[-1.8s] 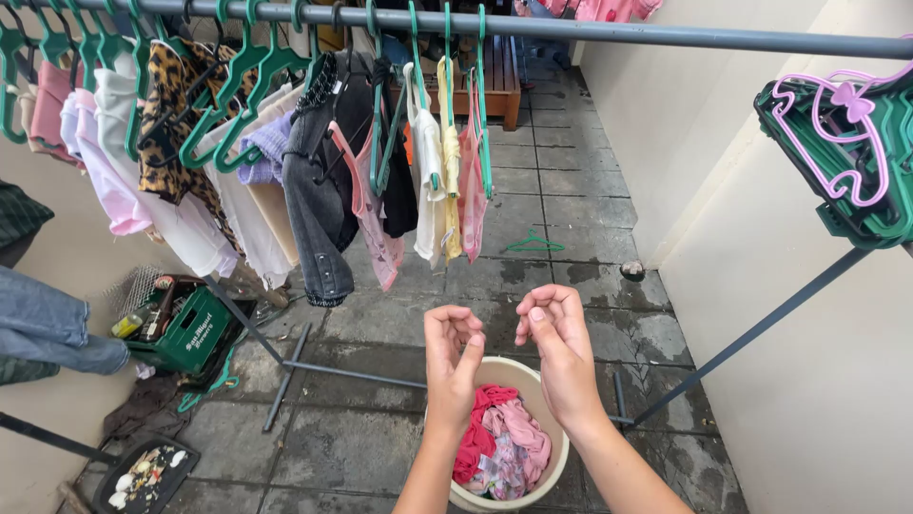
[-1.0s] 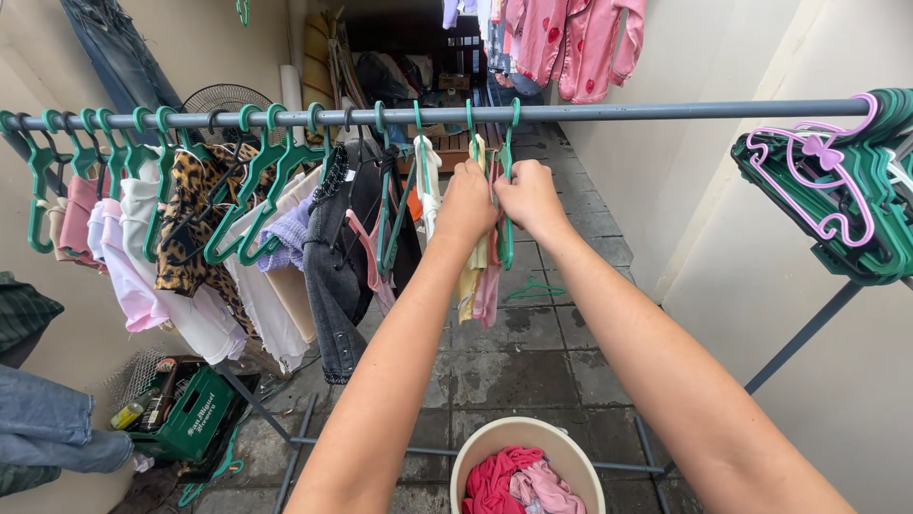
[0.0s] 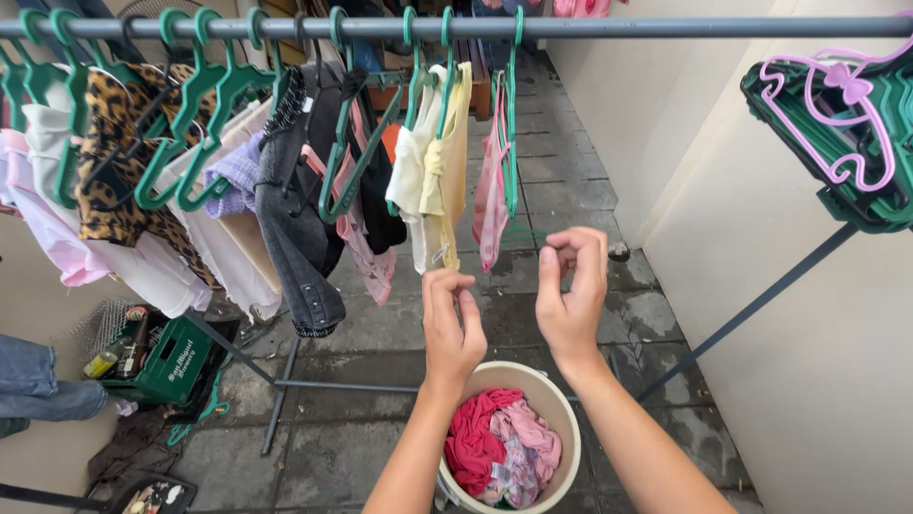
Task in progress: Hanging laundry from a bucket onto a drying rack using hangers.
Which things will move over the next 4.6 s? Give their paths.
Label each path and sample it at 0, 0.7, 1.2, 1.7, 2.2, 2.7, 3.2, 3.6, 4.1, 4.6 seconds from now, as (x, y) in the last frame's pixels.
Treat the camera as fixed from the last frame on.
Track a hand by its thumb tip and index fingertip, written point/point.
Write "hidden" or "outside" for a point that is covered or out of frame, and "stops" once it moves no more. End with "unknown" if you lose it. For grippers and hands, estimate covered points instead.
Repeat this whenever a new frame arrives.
light pink baby onesie: (529, 435) (529, 435) (522, 427) (543, 421) (546, 399) (538, 381) (559, 373) (561, 369) (544, 384) (618, 395)
left hand: (464, 294)/(467, 281) (474, 484)/(477, 454) (470, 499)/(474, 472) (467, 451)/(458, 425) (544, 387)/(550, 377) (464, 332)/(469, 312) (516, 312)/(525, 325) (535, 313)/(552, 296) (476, 364)/(442, 344) (504, 373)/(490, 323)
right hand: (544, 249)/(552, 240) (535, 441)/(534, 423) (543, 469)/(540, 459) (563, 421)/(560, 408) (546, 413)/(548, 374) (616, 335)/(603, 331) (630, 337)/(630, 314) (552, 395)/(573, 384) (639, 368)/(635, 349) (697, 359)/(694, 346)

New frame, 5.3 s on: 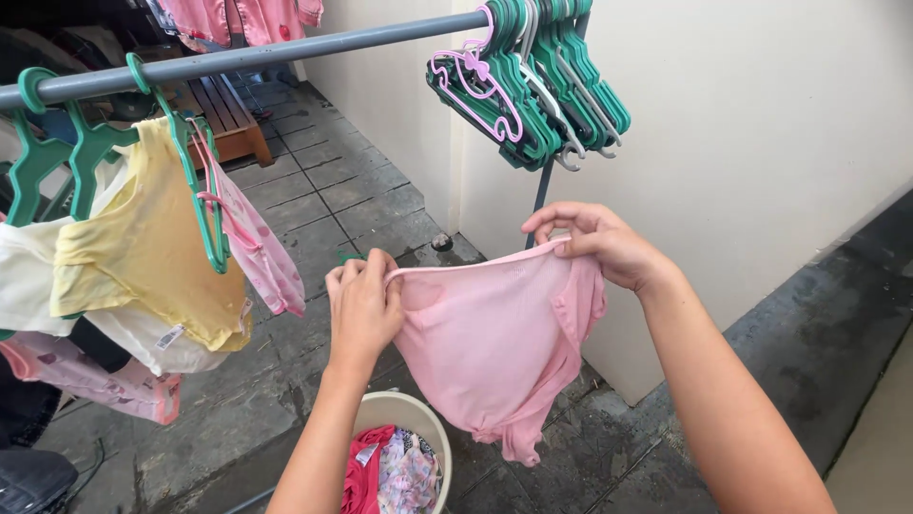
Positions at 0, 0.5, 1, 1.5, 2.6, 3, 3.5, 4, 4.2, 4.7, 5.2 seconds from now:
light pink baby onesie: (492, 343) (488, 256) (477, 244) (484, 291) (438, 310) (461, 351) (393, 329) (355, 336) (363, 341) (397, 328) (408, 316)
black plastic hanger: hidden hidden (473, 125) (508, 172) (481, 273) (495, 268) (445, 266) (372, 278) (345, 301) (397, 285) (414, 261)
left hand: (395, 275)/(383, 265) (425, 247)/(435, 224) (412, 230)/(423, 179) (414, 247)/(435, 202) (422, 270)/(453, 225) (439, 269)/(450, 256) (399, 264)/(405, 250) (316, 283)/(316, 270) (291, 304)/(296, 292) (364, 298)/(371, 282) (376, 258)/(380, 249)
right hand: (556, 253)/(530, 235) (525, 143)/(536, 125) (511, 119)/(519, 126) (539, 195)/(546, 202) (521, 302)/(524, 301) (551, 270)/(591, 246) (470, 314)/(494, 290) (420, 311)/(423, 306) (431, 277)/(436, 276) (437, 287)/(442, 288) (452, 257)/(453, 250)

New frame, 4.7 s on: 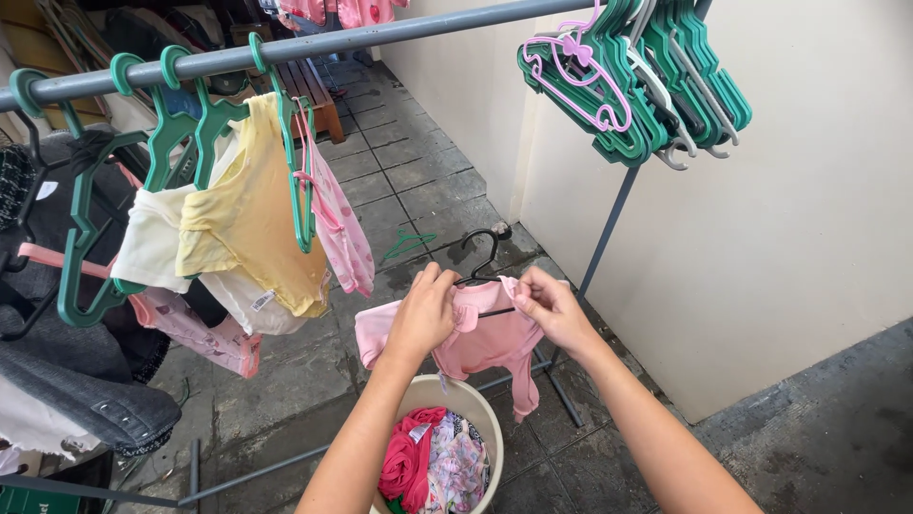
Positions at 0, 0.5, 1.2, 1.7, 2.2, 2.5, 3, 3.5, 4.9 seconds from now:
light pink baby onesie: (478, 331) (504, 325) (505, 222) (476, 169) (474, 166) (479, 189) (472, 189) (466, 190) (446, 158)
black plastic hanger: (478, 286) (501, 265) (488, 138) (484, 114) (483, 108) (483, 108) (483, 108) (483, 108) (471, 94)
left hand: (448, 297)/(456, 281) (469, 260)/(475, 251) (394, 144)/(393, 144) (453, 173)/(416, 160) (457, 266)/(444, 253) (445, 301)/(438, 296) (443, 348)/(433, 337) (434, 358)/(430, 357) (446, 304)/(439, 284)
right hand: (522, 294)/(527, 296) (547, 267)/(548, 260) (535, 126)/(537, 126) (514, 108)/(522, 112) (499, 231)/(483, 216) (470, 311)/(457, 290) (446, 328)/(442, 328) (450, 329)/(448, 326) (502, 105)/(504, 101)

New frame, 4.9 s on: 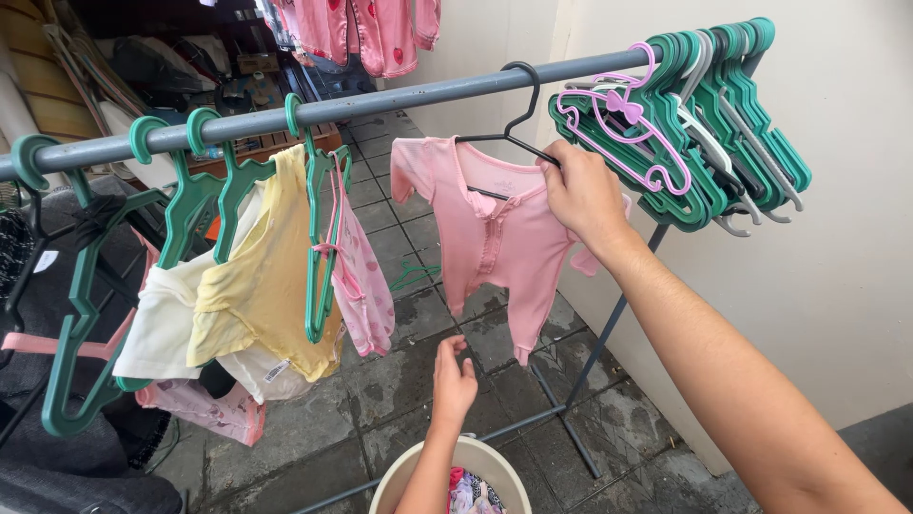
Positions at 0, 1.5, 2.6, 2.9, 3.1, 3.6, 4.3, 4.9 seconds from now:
light pink baby onesie: (499, 236) (399, 209) (401, 306) (384, 314) (440, 300) stops
black plastic hanger: (506, 148) (387, 130) (403, 172) stops
hot pink baby garment: (455, 481) (455, 481) (455, 481) (455, 481) (455, 481) outside outside (524, 466)
left hand: (466, 361)/(458, 340) (393, 250)/(385, 230) (415, 403)/(421, 388) (419, 429)/(397, 410) (393, 455)/(385, 439) outside outside/(429, 499) outside/(477, 490)
right hand: (544, 164)/(546, 160) (400, 165)/(388, 125) (448, 339)/(448, 322) (445, 365)/(443, 350) (449, 395)/(450, 389) outside/(444, 510) (447, 506)/(435, 497) (577, 403)/(560, 387)

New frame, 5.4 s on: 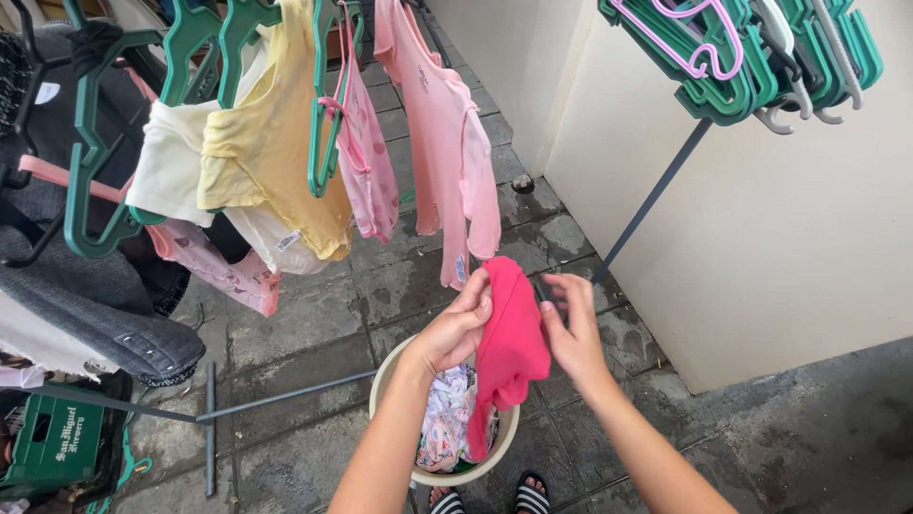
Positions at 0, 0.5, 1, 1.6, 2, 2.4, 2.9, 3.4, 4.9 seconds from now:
hot pink baby garment: (509, 340) (539, 303) (588, 308) (654, 329) (645, 357) (667, 362) (697, 312) (731, 273) (725, 221)
left hand: (493, 305)/(500, 266) (530, 311)/(494, 260) (514, 305)/(468, 264) (580, 311)/(574, 302) (575, 301)/(572, 294) (587, 318)/(585, 309) (515, 321)/(544, 309) (524, 271)/(540, 230) (548, 227)/(555, 193)
right hand: (540, 310)/(545, 282) (545, 340)/(543, 324) (620, 275)/(595, 277) (629, 286)/(611, 274) (636, 302)/(638, 285) (619, 317)/(617, 302) (697, 271)/(673, 248) (701, 280)/(679, 248) (704, 116)/(721, 93)

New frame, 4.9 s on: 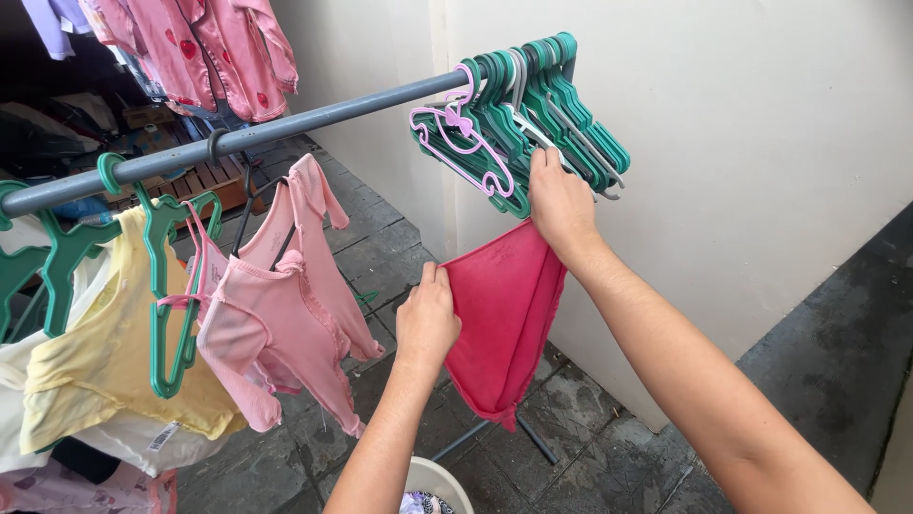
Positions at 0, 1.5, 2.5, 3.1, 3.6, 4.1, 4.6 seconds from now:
hot pink baby garment: (502, 317) (438, 384) (453, 431) (399, 442) (405, 455) (432, 451) (438, 437)
dark green plastic hanger: (522, 178) (510, 361) (511, 351) (395, 374) (400, 406) (433, 390) (438, 382)
left hand: (444, 315)/(440, 283) (445, 369)/(448, 316) (446, 361)/(446, 344) (299, 431)/(309, 405) (341, 440)/(338, 428) (394, 415)/(389, 407) (382, 401)/(391, 384)
right hand: (538, 190)/(543, 171) (590, 401)/(583, 386) (477, 420)/(470, 409) (463, 369)/(457, 367) (452, 369)/(454, 364) (471, 391)/(476, 383) (505, 374)/(498, 372)

